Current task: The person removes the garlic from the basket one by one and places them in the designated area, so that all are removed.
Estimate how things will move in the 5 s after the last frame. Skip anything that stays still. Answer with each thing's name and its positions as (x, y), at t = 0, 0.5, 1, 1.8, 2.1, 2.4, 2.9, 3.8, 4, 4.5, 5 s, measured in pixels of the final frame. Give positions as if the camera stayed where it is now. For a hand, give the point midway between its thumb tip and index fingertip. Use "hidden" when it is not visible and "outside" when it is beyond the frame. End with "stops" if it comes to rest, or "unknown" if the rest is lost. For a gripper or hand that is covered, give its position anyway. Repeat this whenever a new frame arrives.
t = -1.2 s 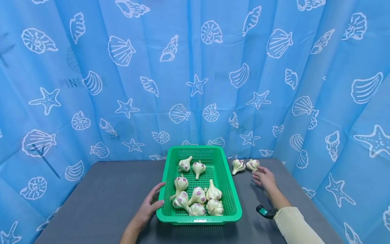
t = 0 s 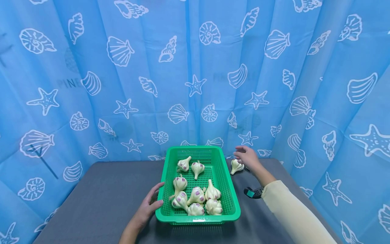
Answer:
white garlic bulb with purple marks: (197, 168) (197, 168) (197, 168) (197, 168) (197, 168) (197, 168) (197, 168) (193, 179) (193, 179) (195, 176) (197, 170)
right hand: (239, 150) (228, 146) (218, 147) (206, 154) (203, 157) (200, 159) (197, 165) (195, 176) (195, 175) (197, 172) (200, 167)

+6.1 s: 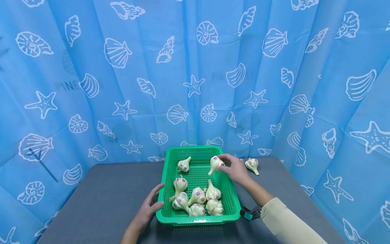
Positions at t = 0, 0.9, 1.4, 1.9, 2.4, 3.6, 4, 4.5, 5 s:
white garlic bulb with purple marks: (216, 163) (233, 162) (242, 164) (248, 169) (256, 176) (275, 175) (275, 174) (275, 173) (273, 171)
right hand: (222, 162) (241, 161) (250, 164) (256, 169) (263, 175) (283, 175) (285, 175) (284, 174) (281, 172)

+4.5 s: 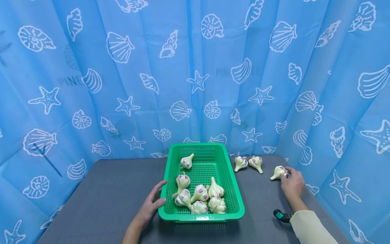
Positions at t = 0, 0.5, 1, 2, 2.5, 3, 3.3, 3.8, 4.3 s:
white garlic bulb with purple marks: (279, 172) (277, 170) (275, 166) (272, 164) stops
right hand: (289, 173) (285, 171) (282, 169) (279, 168) (276, 168) (273, 168) (269, 166) (260, 157) (250, 147)

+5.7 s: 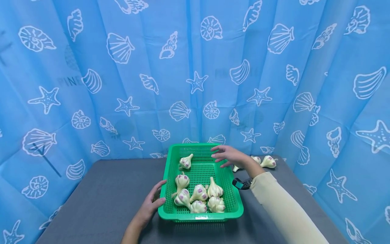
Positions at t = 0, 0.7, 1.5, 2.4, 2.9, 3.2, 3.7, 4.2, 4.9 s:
white garlic bulb with long stem: (215, 190) (215, 190) (215, 190) (213, 194) (213, 194) (213, 189) (211, 179) (212, 171) (221, 161)
right hand: (215, 153) (205, 167) (207, 182) (210, 192) (212, 193) (211, 187) (213, 179) (214, 170) (223, 158)

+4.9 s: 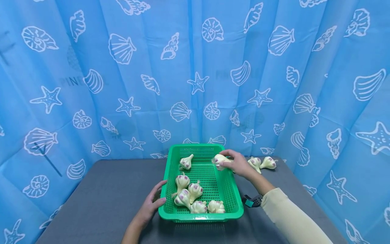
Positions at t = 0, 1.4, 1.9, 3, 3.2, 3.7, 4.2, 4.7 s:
white garlic bulb with long stem: (221, 161) (241, 161) (243, 170) (244, 173) stops
right hand: (223, 158) (247, 157) (248, 166) (248, 169) (248, 170) (249, 171) (251, 170) (254, 166)

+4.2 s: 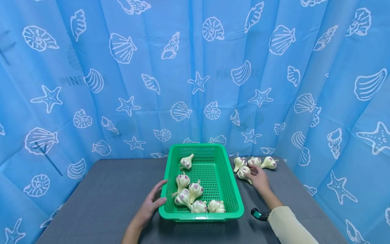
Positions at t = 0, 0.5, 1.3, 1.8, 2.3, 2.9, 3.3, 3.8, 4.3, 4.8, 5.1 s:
right hand: (251, 170) (254, 165) (252, 152) (241, 145) (229, 141) (218, 145) (212, 147) (203, 152) (196, 157) (190, 160) (188, 160)

